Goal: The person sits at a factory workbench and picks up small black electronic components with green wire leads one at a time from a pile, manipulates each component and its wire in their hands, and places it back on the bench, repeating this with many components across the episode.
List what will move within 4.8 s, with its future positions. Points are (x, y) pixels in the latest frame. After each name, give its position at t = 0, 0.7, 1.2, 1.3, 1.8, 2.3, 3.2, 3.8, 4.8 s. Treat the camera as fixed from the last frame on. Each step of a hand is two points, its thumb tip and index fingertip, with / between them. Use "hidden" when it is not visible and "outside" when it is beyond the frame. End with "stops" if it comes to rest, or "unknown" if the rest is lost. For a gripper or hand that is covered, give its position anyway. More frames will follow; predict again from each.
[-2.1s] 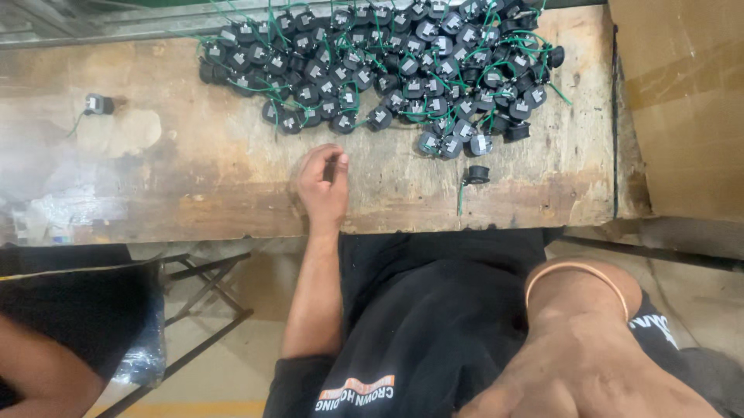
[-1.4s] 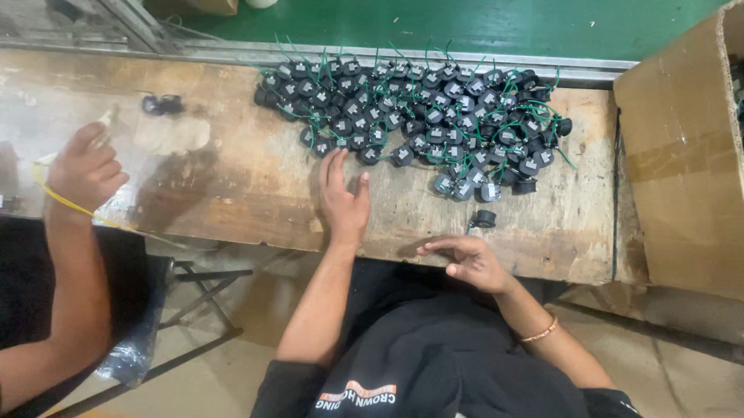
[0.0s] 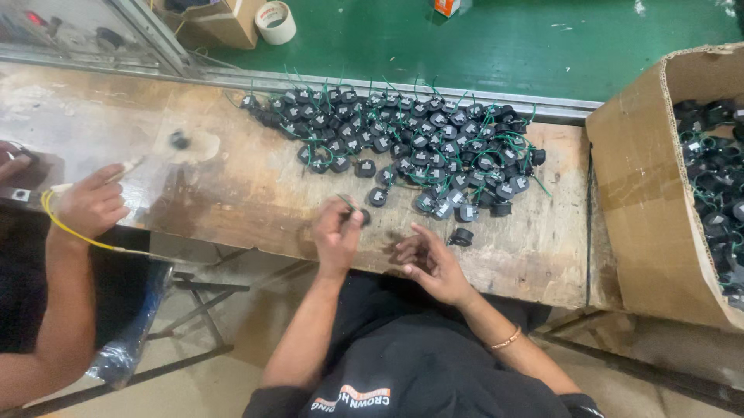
black component with green wire: (360, 217) (420, 253) (417, 257) (416, 258) (425, 248) hidden hidden hidden hidden
black component with green wire: (377, 197) (377, 197) (377, 197) (377, 197) (364, 210) (416, 263) (415, 257) (424, 253) hidden
black component with green wire: (365, 168) (365, 168) (365, 168) (365, 168) (365, 168) (365, 168) (365, 168) (354, 197) (416, 254)
left hand: (364, 214)/(358, 208) (404, 252)/(407, 242) (367, 210)/(361, 198) (364, 195)/(356, 178) (378, 222)/(365, 204) (415, 248)/(420, 237) (374, 191)/(366, 175) (362, 200)/(351, 178) (413, 260)/(408, 249)
right hand: (405, 269)/(410, 226) (407, 260)/(410, 242) (400, 262)/(406, 245) (400, 262)/(403, 242) (404, 260)/(415, 228) (407, 273)/(409, 254) (401, 266)/(402, 247) (410, 255)/(407, 247) (403, 265)/(405, 248)

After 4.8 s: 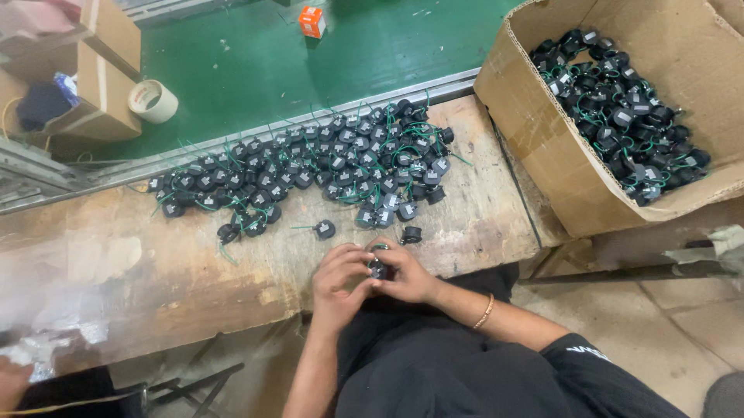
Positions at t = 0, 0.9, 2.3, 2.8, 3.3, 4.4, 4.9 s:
black component with green wire: (378, 269) (389, 276) (396, 282) (399, 279) (406, 263) (411, 249) (412, 256)
black component with green wire: (324, 229) (330, 239) (370, 283) (372, 282) (383, 266) (389, 249) (390, 255)
black component with green wire: hidden hidden (333, 192) (333, 207) (321, 237) (385, 270) (381, 276)
left hand: (376, 278)/(366, 270) (328, 237)/(324, 229) (333, 224)/(325, 213) (342, 221)/(324, 201) (322, 229)/(317, 217) (380, 260)/(372, 247) (379, 267)/(363, 266)
right hand: (371, 285)/(366, 268) (370, 295)/(376, 277) (374, 295)/(366, 276) (376, 294)/(372, 274) (384, 283)/(377, 266) (397, 264)/(384, 243) (394, 272)/(384, 253)

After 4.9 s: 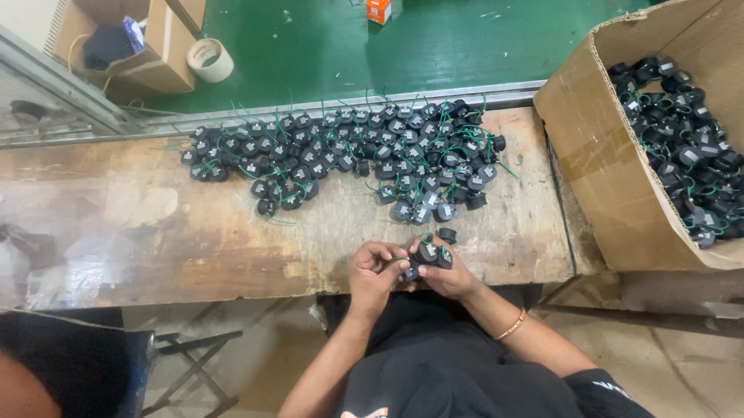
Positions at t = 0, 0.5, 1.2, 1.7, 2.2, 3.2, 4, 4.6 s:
black component with green wire: (443, 258) (445, 256) (442, 260) (441, 261) (440, 261) (441, 261) (454, 273) hidden
black component with green wire: (427, 252) (428, 252) (425, 255) (425, 257) (425, 257) (423, 257) (435, 266) hidden
black component with green wire: (386, 194) (386, 194) (386, 194) (386, 194) (386, 194) (386, 194) (386, 194) (365, 213)
left hand: (408, 263)/(393, 258) (406, 296)/(368, 294) (436, 382)/(478, 307) (413, 360)/(461, 315) (395, 351)/(453, 336) (341, 230)/(338, 221) (379, 225)/(365, 200) (377, 210)/(369, 201)
right hand: (421, 270)/(414, 250) (422, 269)/(416, 249) (419, 274)/(411, 254) (418, 274)/(411, 256) (418, 276)/(410, 257) (418, 276)/(410, 257) (429, 284)/(424, 262) (662, 170)/(714, 129)

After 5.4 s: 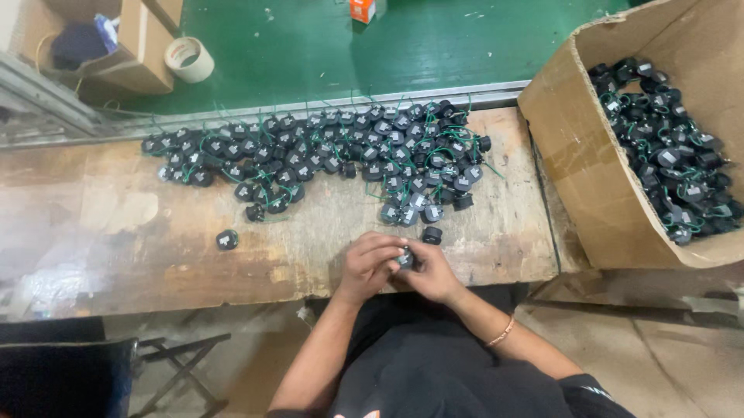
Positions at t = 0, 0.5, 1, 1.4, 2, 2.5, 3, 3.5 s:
black component with green wire: (391, 214) (391, 214) (391, 214) (376, 221) (400, 268) (402, 278) (415, 263) hidden
black component with green wire: (408, 216) (408, 216) (408, 216) (408, 216) (408, 216) (408, 216) (375, 245) (409, 283)
left hand: (399, 258)/(397, 250) (374, 218)/(368, 216) (372, 200)/(370, 190) (365, 218)/(363, 213) (406, 267)/(394, 258) (383, 232)/(374, 210) (384, 235)/(377, 223) (402, 259)/(401, 251)
right hand: (398, 270)/(395, 251) (394, 277)/(391, 259) (400, 269)/(393, 249) (402, 263)/(405, 230) (395, 279)/(393, 261) (393, 281)/(384, 265) (399, 268)/(396, 257) (396, 278)/(396, 248)

